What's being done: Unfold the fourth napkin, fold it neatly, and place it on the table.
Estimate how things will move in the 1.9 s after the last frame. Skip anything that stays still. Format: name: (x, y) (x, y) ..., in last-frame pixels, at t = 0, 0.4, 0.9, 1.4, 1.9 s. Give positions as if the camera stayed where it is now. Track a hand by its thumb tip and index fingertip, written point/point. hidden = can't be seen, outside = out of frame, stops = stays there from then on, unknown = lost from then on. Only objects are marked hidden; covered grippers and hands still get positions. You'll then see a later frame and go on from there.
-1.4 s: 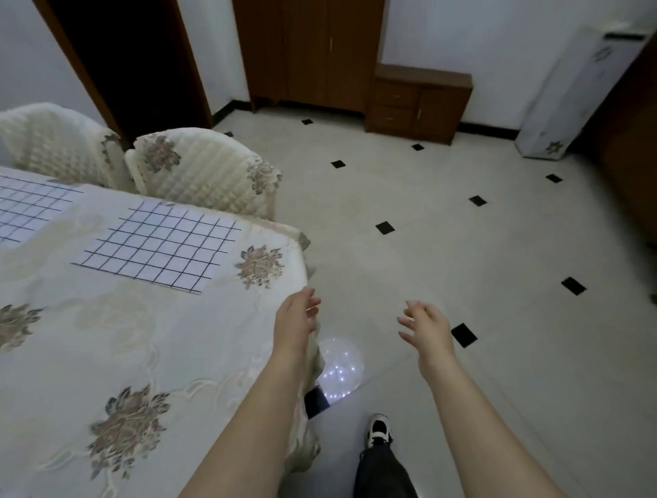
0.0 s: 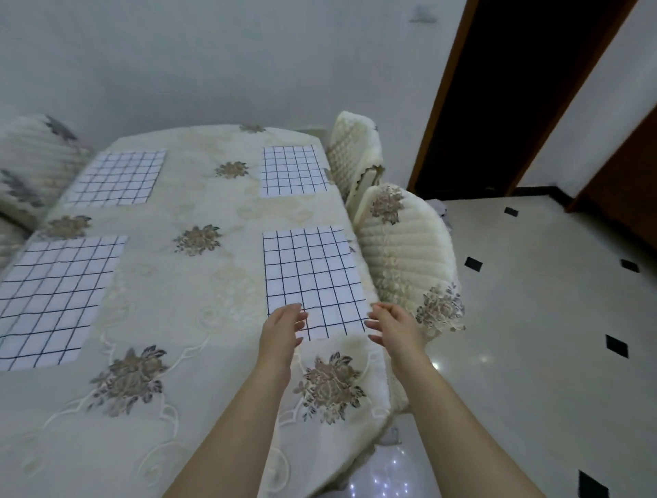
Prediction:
left hand: (297, 305)/(303, 306) (275, 280)/(279, 281) (273, 283)/(261, 285) (271, 306)/(272, 304) (270, 286)/(262, 284)
right hand: (374, 307)/(370, 306) (350, 280)/(346, 280) (356, 274)/(361, 266) (357, 284)/(358, 286) (357, 271)/(355, 271)

